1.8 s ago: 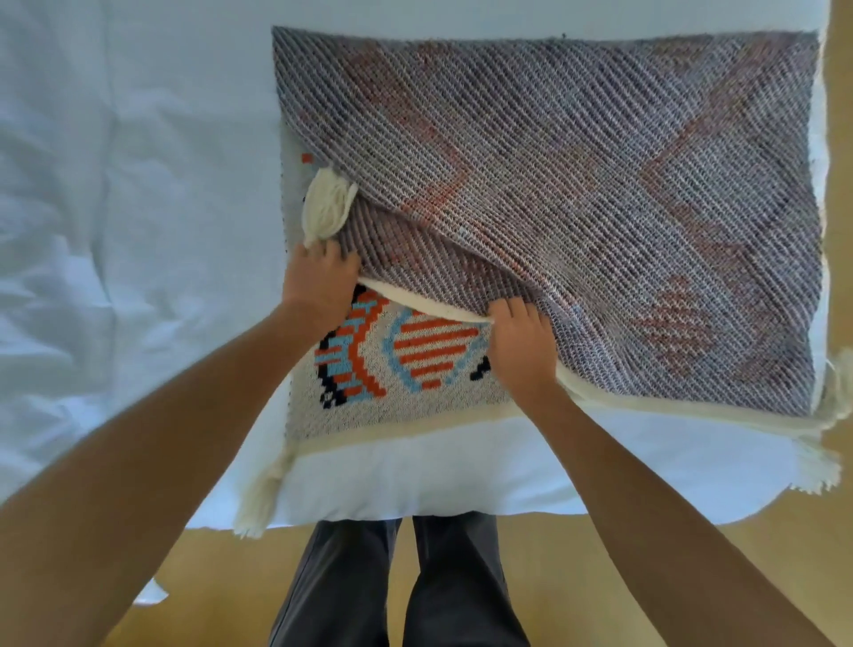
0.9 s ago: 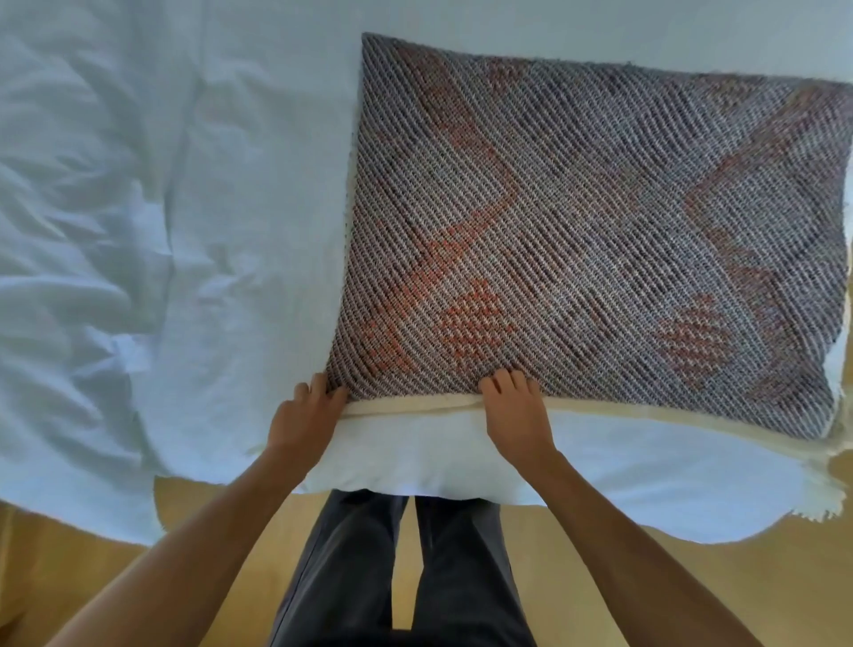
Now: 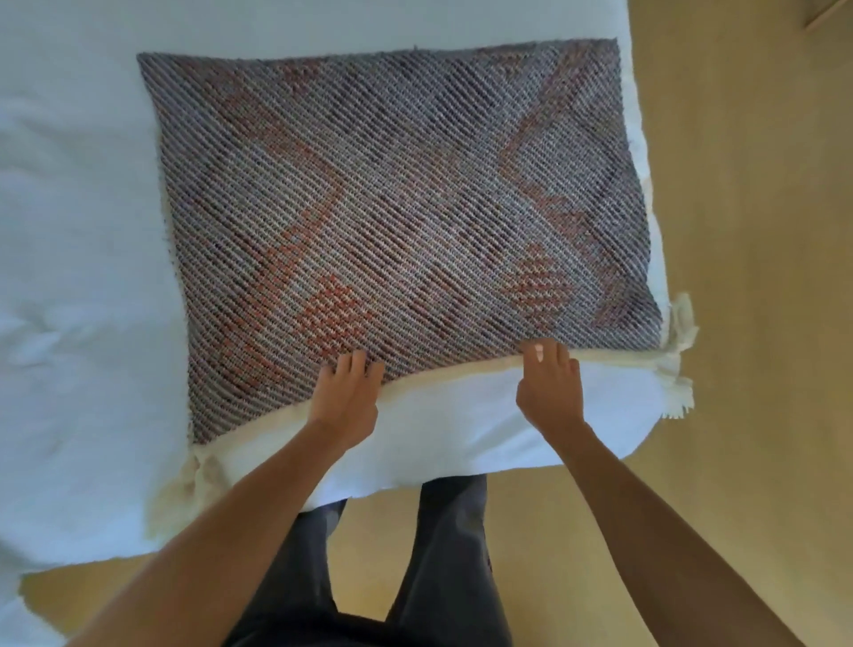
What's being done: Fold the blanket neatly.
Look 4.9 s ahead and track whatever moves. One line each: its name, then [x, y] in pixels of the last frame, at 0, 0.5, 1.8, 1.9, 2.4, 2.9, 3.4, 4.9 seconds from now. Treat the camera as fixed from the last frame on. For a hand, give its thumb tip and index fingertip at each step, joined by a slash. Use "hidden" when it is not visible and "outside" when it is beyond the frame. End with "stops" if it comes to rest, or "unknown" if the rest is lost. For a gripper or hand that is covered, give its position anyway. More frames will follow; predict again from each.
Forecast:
woven patterned blanket with tassels: [413, 220] [438, 216] [483, 217] [483, 215] [412, 211] [320, 228] [279, 227] [277, 234]
left hand: [369, 395]/[372, 367] [531, 366]/[534, 345] [630, 268]/[613, 272] [643, 241]/[621, 246] [484, 183]/[474, 186] [260, 219]/[264, 222] [178, 241]/[186, 243] [199, 403]/[189, 394]
right hand: [541, 393]/[531, 359] [658, 381]/[648, 349] [638, 334]/[654, 328] [626, 337]/[633, 327] [490, 356]/[492, 342] [286, 386]/[293, 373] [202, 403]/[212, 384] [202, 345]/[180, 325]

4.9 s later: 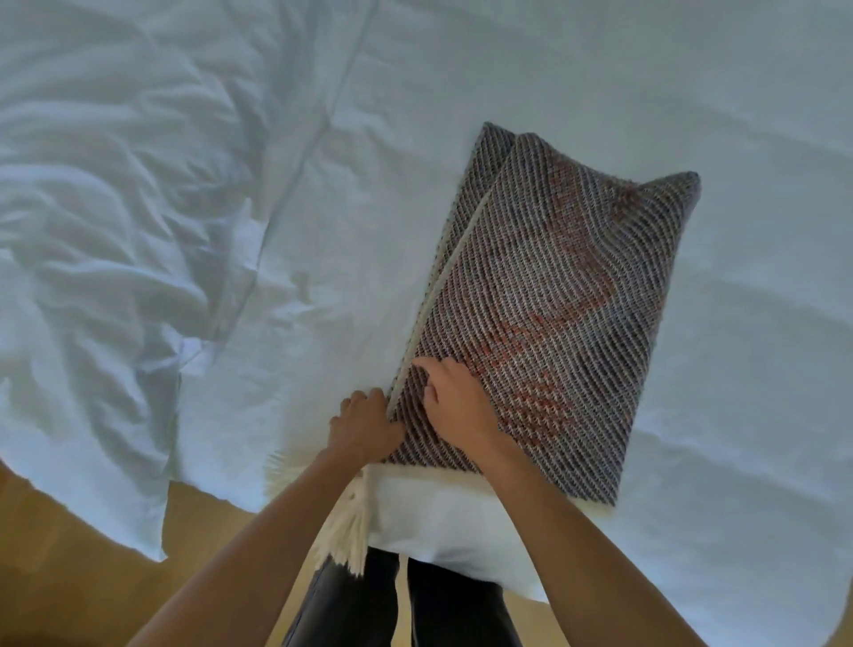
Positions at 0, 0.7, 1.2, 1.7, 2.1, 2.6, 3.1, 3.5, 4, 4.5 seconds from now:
woven patterned blanket with tassels: [536, 317] [526, 305] [520, 288] [544, 293] [544, 302] [540, 313] [548, 329] [542, 372] [519, 406] [531, 416]
left hand: [394, 424]/[381, 407] [490, 219]/[480, 219] [483, 178]/[465, 184] [503, 171]/[508, 131] [543, 192]/[537, 156] [513, 165]/[518, 143] [519, 196]/[520, 166] [470, 327]/[485, 292] [410, 470]/[440, 430] [501, 408]/[495, 376]
right hand: [429, 381]/[416, 352] [518, 195]/[501, 161] [519, 171]/[516, 132] [609, 221]/[620, 199] [618, 223]/[642, 206] [646, 210]/[655, 186] [658, 239]/[679, 216] [639, 380]/[657, 341] [588, 509]/[589, 483] [598, 436]/[602, 411]

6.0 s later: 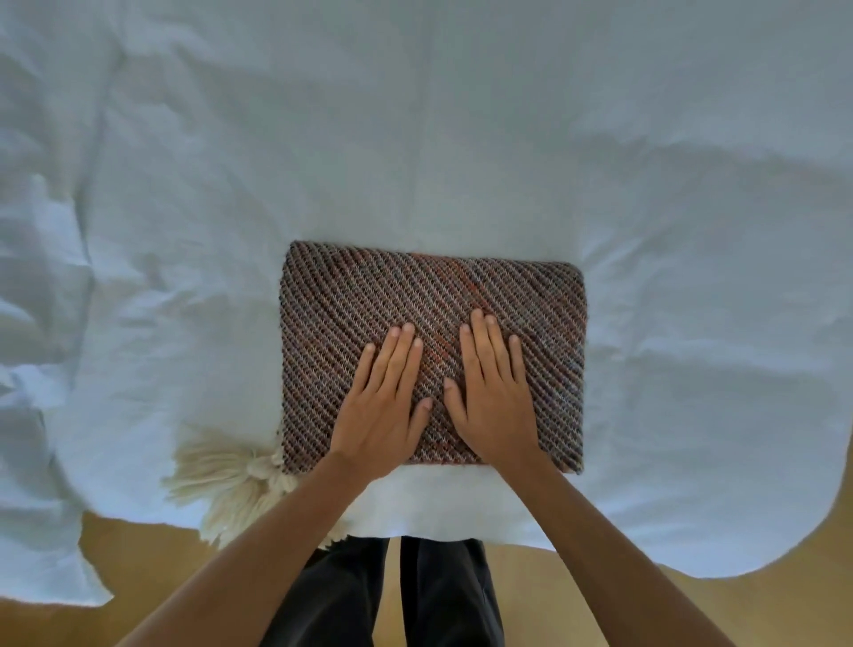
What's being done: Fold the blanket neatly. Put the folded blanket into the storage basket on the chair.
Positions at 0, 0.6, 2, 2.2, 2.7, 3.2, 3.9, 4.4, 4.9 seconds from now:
woven patterned blanket with tassels: [433, 358] [435, 362] [482, 494] [489, 518] outside outside outside outside outside
left hand: [425, 392]/[407, 339] [345, 367]/[297, 327] [320, 446]/[307, 401] [318, 455]/[302, 397] [388, 524]/[383, 410] outside outside outside outside
right hand: [453, 374]/[471, 325] [525, 378]/[568, 334] [666, 526]/[671, 460] [679, 577]/[697, 492] outside outside outside outside outside

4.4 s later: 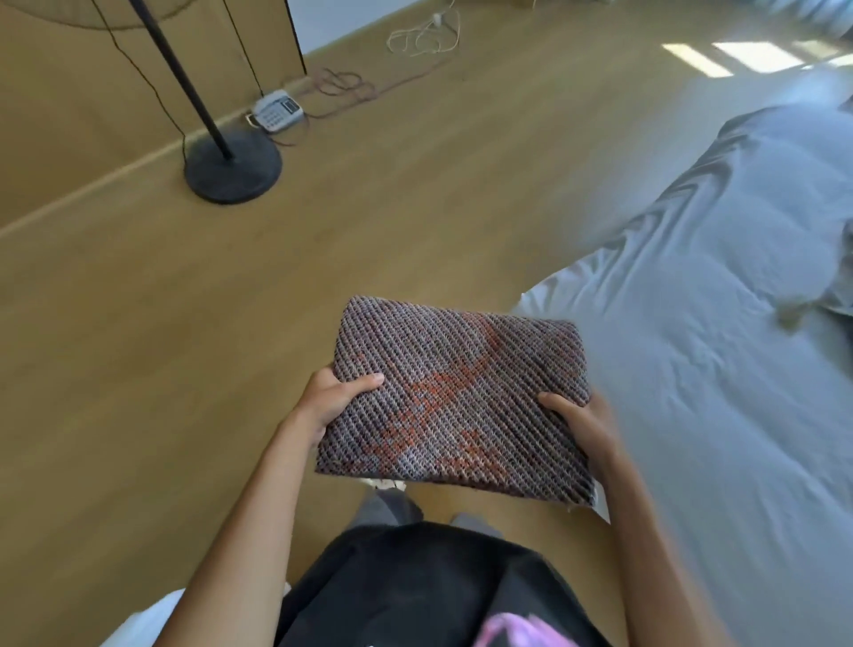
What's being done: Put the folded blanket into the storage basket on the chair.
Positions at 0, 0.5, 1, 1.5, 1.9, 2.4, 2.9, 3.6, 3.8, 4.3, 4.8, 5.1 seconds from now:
woven patterned blanket with tassels: [457, 400] [507, 248] [571, 132] [614, 39] [676, 19] outside outside outside outside outside outside outside
left hand: [385, 380]/[375, 372] [451, 219]/[441, 219] [528, 97]/[513, 107] [582, 4]/[569, 18] outside outside outside outside outside outside outside outside
right hand: [536, 393]/[546, 379] [574, 252]/[584, 247] [632, 139]/[640, 139] [667, 44]/[675, 52] [725, 25]/[733, 35] outside outside outside outside outside outside outside

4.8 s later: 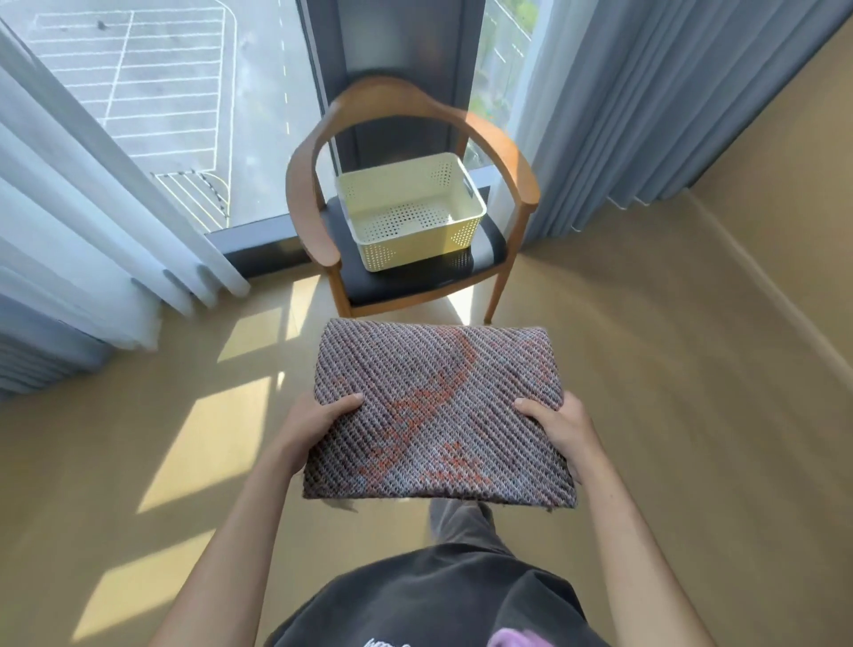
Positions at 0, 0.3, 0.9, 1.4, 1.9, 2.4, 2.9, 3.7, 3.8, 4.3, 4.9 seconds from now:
woven patterned blanket with tassels: [437, 412] [460, 299] [432, 167] [438, 99] [442, 129] [411, 189] [411, 200] [408, 208] stops
left hand: [369, 395]/[354, 383] [397, 292]/[380, 292] [380, 164]/[361, 179] [390, 103]/[379, 112] [401, 146]/[389, 157] [374, 195]/[362, 201] [385, 203]/[373, 196] [400, 208]/[387, 199] [392, 212]/[376, 205] [387, 220]/[371, 214] [392, 172]/[394, 179]
right hand: [514, 402]/[523, 389] [523, 283]/[529, 275] [483, 151]/[488, 147] [481, 85]/[485, 84] [477, 109]/[482, 103] [447, 175]/[457, 177] [434, 192]/[431, 184] [410, 205]/[406, 197] [421, 200]/[420, 190] [435, 215]/[436, 203] [451, 150]/[450, 161]

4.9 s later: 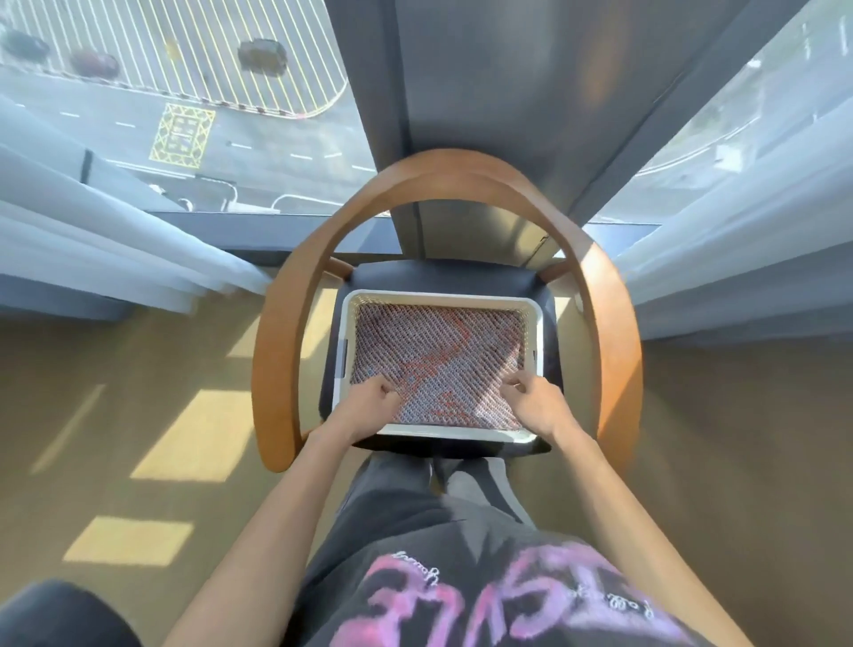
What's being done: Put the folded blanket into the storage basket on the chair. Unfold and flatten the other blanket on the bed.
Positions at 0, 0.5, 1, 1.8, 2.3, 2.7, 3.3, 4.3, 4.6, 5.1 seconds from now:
left hand: [394, 392]/[395, 397] [395, 387]/[392, 397] [454, 523]/[447, 521] outside outside outside outside outside outside outside
right hand: [503, 384]/[501, 381] [519, 439]/[514, 431] outside outside outside outside outside outside outside outside

